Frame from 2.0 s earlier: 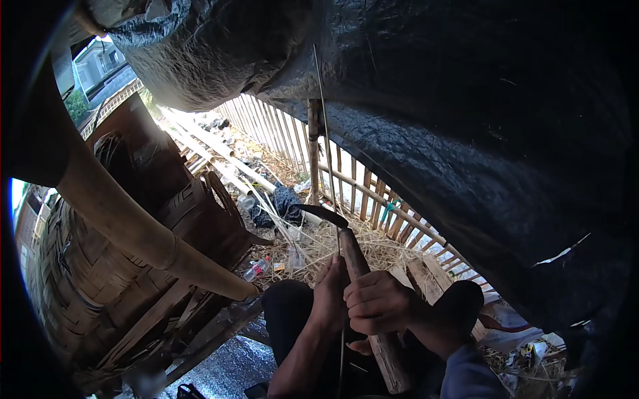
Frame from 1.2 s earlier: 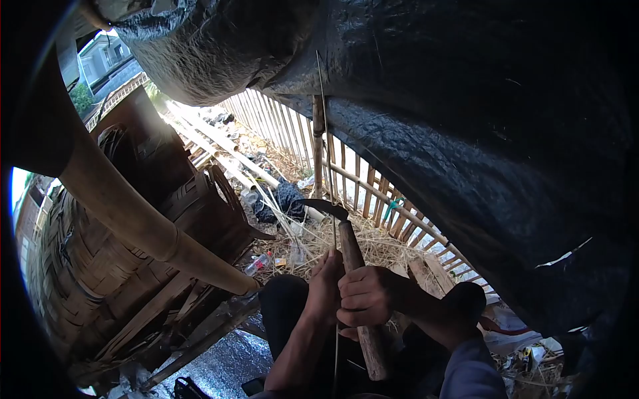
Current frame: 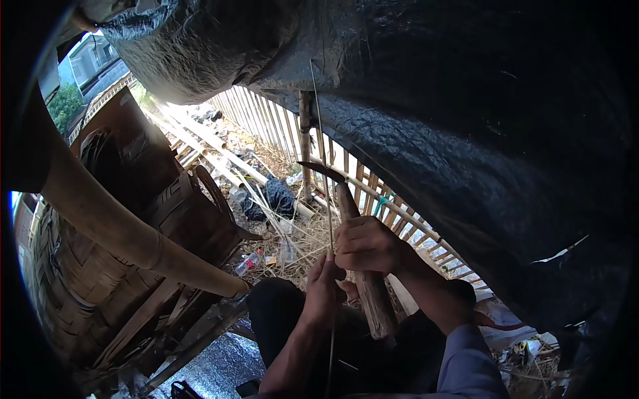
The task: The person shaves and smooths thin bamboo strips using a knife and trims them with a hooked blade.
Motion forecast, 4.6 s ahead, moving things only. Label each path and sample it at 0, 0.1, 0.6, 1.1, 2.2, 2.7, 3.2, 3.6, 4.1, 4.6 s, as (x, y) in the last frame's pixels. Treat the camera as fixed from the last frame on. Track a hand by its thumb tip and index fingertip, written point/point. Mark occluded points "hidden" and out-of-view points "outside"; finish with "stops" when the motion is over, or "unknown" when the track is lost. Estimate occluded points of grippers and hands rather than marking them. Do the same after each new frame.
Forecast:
hooked blade with wooden handle: (355, 227) (350, 225) (338, 247) (381, 270) (357, 297) (352, 280) (365, 291) (396, 300) (389, 315) (408, 303)
long thin bamboo strip: (329, 221) (326, 210) (321, 201) (310, 198) (319, 214) (310, 215) (316, 203) (287, 208) (275, 226) (354, 201)
left hand: (330, 254)/(342, 255) (328, 261)/(338, 249) (317, 252)/(328, 252) (312, 251)/(316, 263) (320, 259)/(326, 271) (315, 257)/(320, 267) (317, 261)/(322, 269) (294, 256)/(302, 259) (286, 238)/(293, 248) (377, 301)/(380, 297)
right hand: (343, 277)/(346, 263) (338, 289)/(341, 277) (329, 306)/(330, 298) (364, 291)/(364, 279) (353, 364)/(361, 350) (350, 342)/(355, 328) (354, 326)/(353, 317) (380, 308)/(381, 290) (379, 326)/(385, 307) (394, 314)/(400, 286)

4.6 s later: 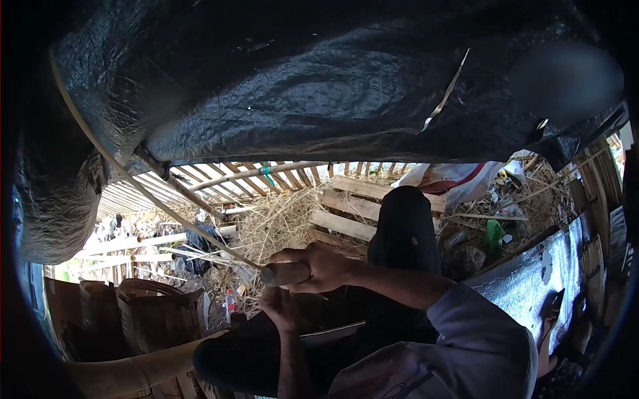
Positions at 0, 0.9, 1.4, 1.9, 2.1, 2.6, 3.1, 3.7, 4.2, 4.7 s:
hooked blade with wooden handle: (296, 271) (293, 256) (292, 251) (303, 240) (288, 261) (265, 259) (271, 254) (281, 249) (275, 255) (282, 265)
long thin bamboo strip: (190, 226) (178, 194) (225, 144) (307, 127) (254, 130) (187, 170) (190, 163) (200, 151) (205, 163) (172, 189)
left hand: (283, 282)/(285, 275) (320, 271)/(308, 266) (367, 281)/(364, 278) (371, 274)/(370, 273) (369, 275)/(368, 274) (363, 276)/(362, 275) (363, 274)/(362, 274) (360, 278)/(359, 277) (182, 239)/(168, 220) (195, 211)/(193, 204)
right hand: (291, 290)/(272, 264) (290, 268)/(291, 255) (285, 258)/(287, 246) (299, 250)/(304, 229) (285, 266)/(286, 249) (264, 265)/(257, 248) (270, 262)/(264, 244) (278, 255)/(276, 237) (272, 264)/(269, 247) (281, 274)/(270, 252)

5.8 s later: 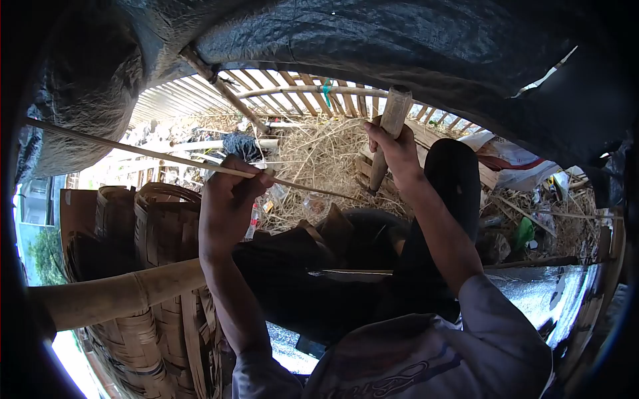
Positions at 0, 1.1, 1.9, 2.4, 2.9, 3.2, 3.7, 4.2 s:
hooked blade with wooden handle: (386, 140) (386, 201) (375, 191) (373, 189) (381, 196) (384, 207) (366, 225) (359, 214)
long thin bamboo strip: (215, 168) (236, 227) (239, 230) (228, 232) (218, 230) (200, 234) (210, 233) (236, 220)
left hand: (266, 177)/(258, 176) (240, 223)/(232, 218) (235, 223)/(229, 222) (233, 225)/(228, 225) (254, 225)/(249, 225) (233, 233)/(228, 228) (242, 231)/(237, 224) (246, 215)/(240, 202)
right hand: (368, 126)/(371, 134) (378, 195)/(381, 197) (364, 193)/(365, 195) (361, 196)/(362, 194) (372, 200)/(377, 193) (372, 212)/(380, 205) (358, 232)/(362, 222) (354, 221)/(360, 216)

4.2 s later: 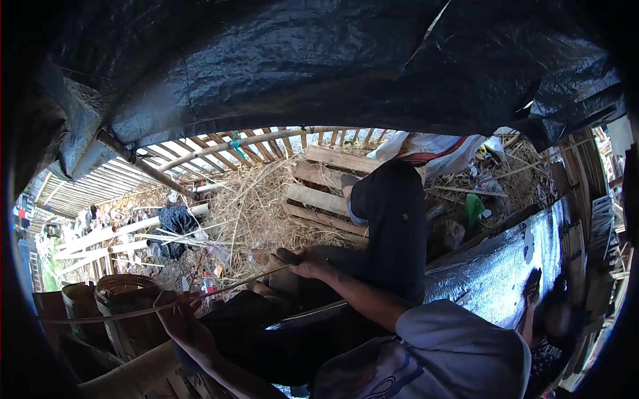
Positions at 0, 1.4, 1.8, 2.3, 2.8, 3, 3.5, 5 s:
hooked blade with wooden handle: (294, 259) (316, 242) (316, 236) (310, 221) (312, 222) (301, 222) (307, 240) (314, 244)
long thin bamboo strip: (175, 304) (181, 303) (173, 305) (174, 303) (176, 304) (166, 307) (166, 325) (189, 320)
left hand: (181, 298)/(172, 287) (188, 297)/(186, 295) (192, 292)/(188, 291) (191, 290)/(189, 290) (193, 290)/(190, 290) (191, 291)/(189, 293) (193, 303)/(188, 299) (203, 307)/(193, 302)
right hand: (290, 267)/(296, 260) (308, 251)/(314, 249) (305, 245)/(310, 250) (302, 223)/(304, 220) (299, 229)/(301, 225) (291, 232)/(292, 226) (298, 250)/(300, 249) (305, 252)/(306, 249)

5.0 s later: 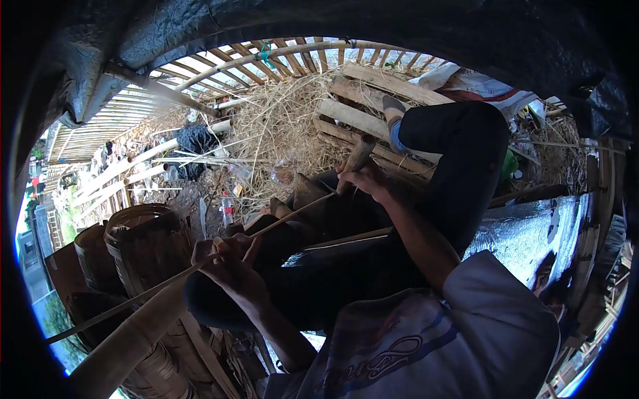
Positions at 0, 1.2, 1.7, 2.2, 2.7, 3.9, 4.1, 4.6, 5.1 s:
hooked blade with wooden handle: (352, 168) (355, 178) (352, 185) (354, 178) (351, 181) (355, 176) (353, 174) (352, 173) (358, 173)
long thin bamboo strip: (202, 263) (257, 278) (259, 280) (256, 280) (260, 281) (255, 279) stops
left hand: (220, 246)/(207, 239) (245, 263)/(276, 265) (248, 265)/(278, 265) (246, 269)/(276, 267) (250, 267)/(280, 265) stops
right hand: (341, 175)/(343, 172) (348, 188)/(349, 179) (344, 193)/(344, 183) (344, 187)/(348, 179) (344, 193)/(345, 182) (347, 184)/(349, 177) (345, 184)/(346, 176) (343, 183)/(344, 176) (348, 180)/(350, 174)

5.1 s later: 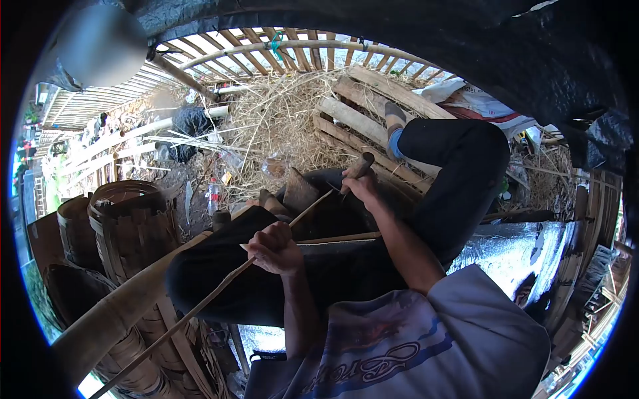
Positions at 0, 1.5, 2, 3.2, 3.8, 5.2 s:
hooked blade with wooden handle: (354, 174) (352, 173) (350, 172) (361, 163) (347, 173) (347, 162)
left hand: (242, 251)/(270, 255) (232, 249)/(263, 254) (229, 250)/(260, 259) (234, 247)/(265, 258) (224, 246)/(254, 257) (229, 244)/(255, 258)
right hand: (344, 180)/(346, 174) (339, 170)/(343, 175) (334, 169)/(339, 170) (348, 160)/(352, 161) (332, 172)/(339, 172) (329, 165)/(335, 165)

